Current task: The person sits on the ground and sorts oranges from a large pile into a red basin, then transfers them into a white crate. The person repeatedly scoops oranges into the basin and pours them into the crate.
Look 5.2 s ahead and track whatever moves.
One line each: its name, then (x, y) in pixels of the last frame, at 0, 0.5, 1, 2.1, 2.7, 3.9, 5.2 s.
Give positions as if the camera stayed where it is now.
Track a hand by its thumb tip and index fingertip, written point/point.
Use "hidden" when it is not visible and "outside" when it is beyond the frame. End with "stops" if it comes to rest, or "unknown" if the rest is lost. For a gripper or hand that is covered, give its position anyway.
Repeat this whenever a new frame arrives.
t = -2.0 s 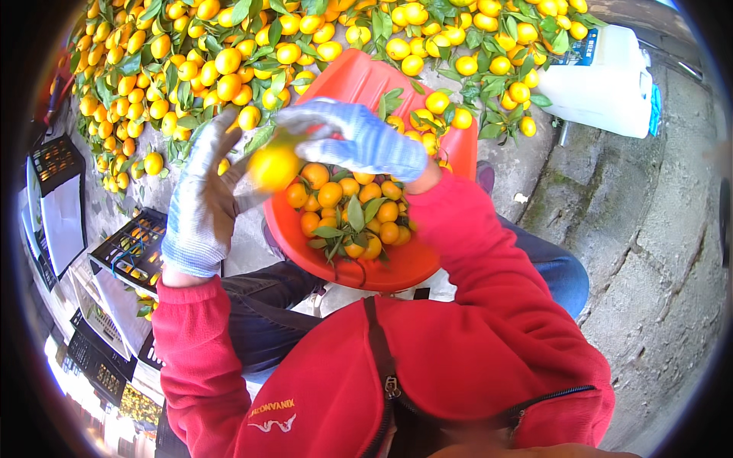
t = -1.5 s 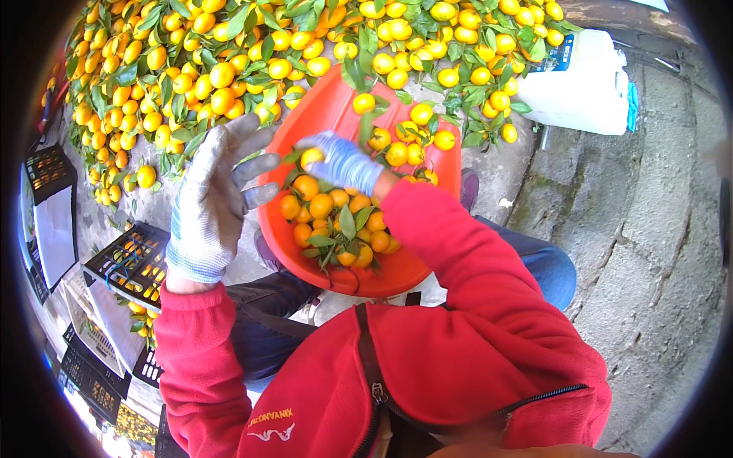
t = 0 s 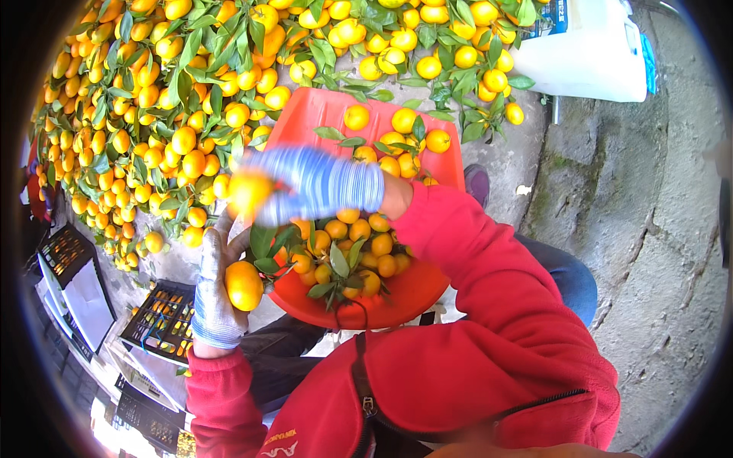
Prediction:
yellowish orange: (243, 285) (241, 312) (239, 310) (211, 291) (185, 338) hidden hidden
large orange: (249, 192) (243, 262) (233, 256) (174, 243) (120, 321) hidden hidden
orange with a leaf: hidden hidden hidden (226, 226) (159, 297) hidden hidden
yellowish orange: hidden hidden hidden (411, 106) (303, 206) hidden hidden
left hand: (208, 237)/(242, 211) (209, 264)/(241, 225) (193, 258)/(226, 222) (127, 252)/(195, 202) (109, 354)/(127, 285) (140, 432)/(129, 409) (261, 191)/(239, 183)
right hand: (262, 202)/(244, 162) (376, 116)/(380, 107) (353, 40)/(350, 26) (401, 109)/(406, 94) (344, 259)/(317, 146) (406, 178)/(411, 129) (440, 248)/(439, 240)

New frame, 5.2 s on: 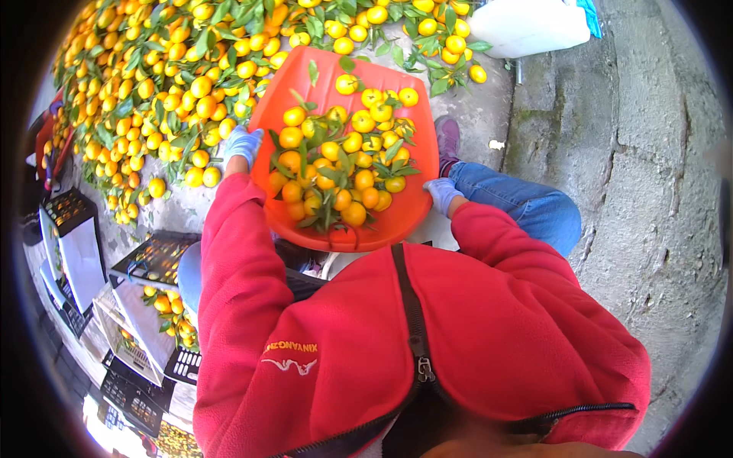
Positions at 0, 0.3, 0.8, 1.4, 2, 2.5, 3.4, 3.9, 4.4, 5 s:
red plastic basin: (344, 151) (339, 141) (208, 299) (212, 335) (192, 424) (138, 423) (348, 93) (273, 83) (327, 258) (311, 205)
left hand: (260, 133)/(242, 130) (240, 133)/(220, 135) (117, 380)/(103, 360) (231, 447)/(218, 436) (231, 456)/(220, 445) outside (193, 289)/(180, 277) (209, 339)/(195, 336) (249, 347)/(185, 322) (323, 301)/(310, 290)
right hand: (420, 198)/(420, 192) (435, 150)/(441, 152) (451, 88)/(446, 48) (237, 424)/(190, 424) (138, 433)/(123, 411) unknown

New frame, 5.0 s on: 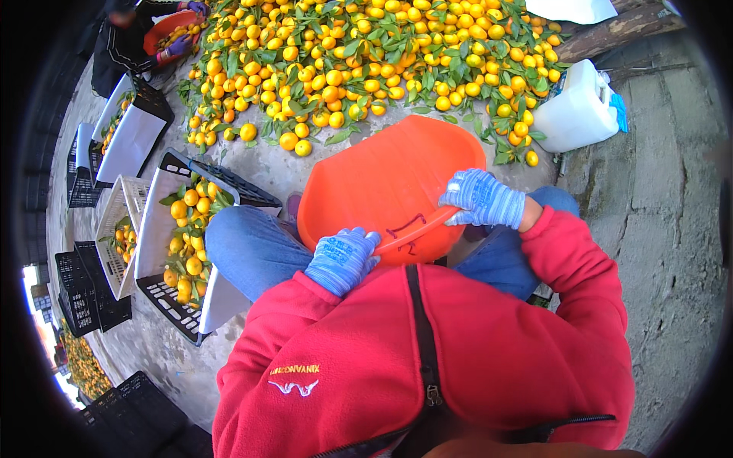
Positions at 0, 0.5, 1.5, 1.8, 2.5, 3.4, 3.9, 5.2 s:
red plastic basin: (389, 189) (365, 174) (352, 165) stops
left hand: (373, 255)/(368, 240) (360, 240)/(354, 228) (281, 163)/(264, 164) (282, 170)/(271, 172) (324, 161)/(308, 152) (323, 166)/(312, 156) stops
right hand: (449, 219)/(443, 197) (424, 218)/(421, 202) (349, 89)/(352, 79) (327, 104)/(328, 84) (318, 112)/(313, 101) (324, 63)/(332, 55) (322, 80)/(332, 67) (310, 126)/(306, 115)

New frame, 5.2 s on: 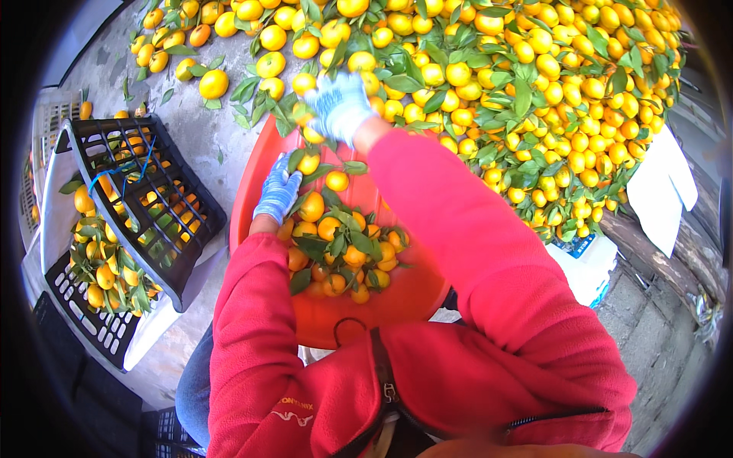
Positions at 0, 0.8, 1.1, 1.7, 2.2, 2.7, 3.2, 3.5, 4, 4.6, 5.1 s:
large leafy orange: hidden hidden hidden hidden hidden hidden hidden hidden hidden (347, 156) (345, 184)
left hand: (296, 174)/(288, 154) (297, 99)/(290, 83) (318, 78)/(305, 59) (316, 138)/(310, 114) (284, 239)/(296, 214) (268, 383)/(278, 353) (306, 406)/(289, 358) (319, 401)/(293, 350) (324, 399)/(303, 348) (330, 395)/(304, 343) (335, 385)/(291, 311)
right hand: (313, 121)/(314, 97) (376, 56)/(402, 52) (372, 60)/(400, 65) (341, 150)/(348, 122) (367, 245)/(368, 214) (363, 276)/(358, 265) (399, 232)/(401, 223) (320, 86)/(325, 61) (330, 124)/(342, 98) (352, 167)/(330, 146) (348, 198)/(338, 165)

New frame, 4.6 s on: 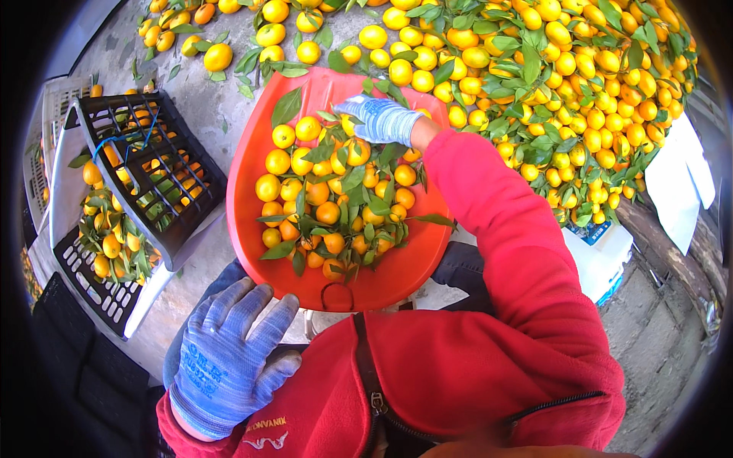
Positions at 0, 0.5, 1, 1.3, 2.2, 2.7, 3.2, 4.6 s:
large leafy orange: (352, 124) (337, 142) (242, 352) (235, 341) (196, 369) hidden hidden hidden
green-tinged orange: hidden hidden (329, 97) (329, 97) (310, 107) (191, 314) (173, 323) (196, 379)
left hand: (303, 362)/(280, 303) (298, 347)/(252, 257) (208, 343)/(249, 300) (178, 325)/(238, 291) (133, 349)/(197, 326) (118, 309)/(180, 239) (106, 316)/(137, 270) (117, 339)/(146, 228)
right hand: (356, 135)/(334, 114) (337, 156)/(331, 125) (383, 30)/(397, 21) (383, 56)/(399, 33) (301, 132)/(300, 126) (213, 278)/(161, 211) (305, 176)/(305, 151) (382, 104)/(379, 108)

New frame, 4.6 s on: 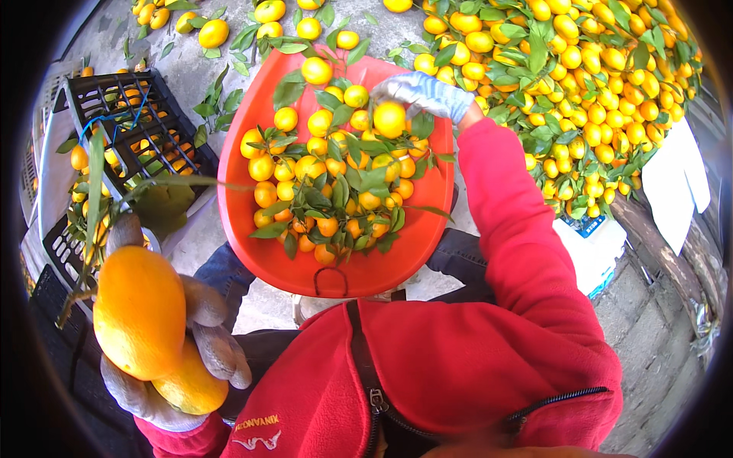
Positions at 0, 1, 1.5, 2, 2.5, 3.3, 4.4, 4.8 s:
green-tinged orange: (189, 376) (189, 315) (171, 353) (174, 354) (174, 376) (178, 375) (183, 384) (163, 349)
large orange with stem: (139, 311) (127, 235) (95, 309) (100, 313) (93, 343) (93, 323) (94, 333) (75, 317)
orange with a leaf: (389, 118) (249, 126) (173, 275) (184, 280) (165, 307) (154, 287) (172, 293) (150, 283)
left hand: (102, 341)/(131, 212) (63, 281)/(143, 177) unknown
right hand: (383, 85)/(379, 89) (253, 184)/(270, 92) (452, 91)/(467, 94) (469, 69)/(475, 75) (355, 60)/(359, 50) (258, 36)/(254, 10) (321, 51)/(338, 30) (337, 107)/(346, 87)

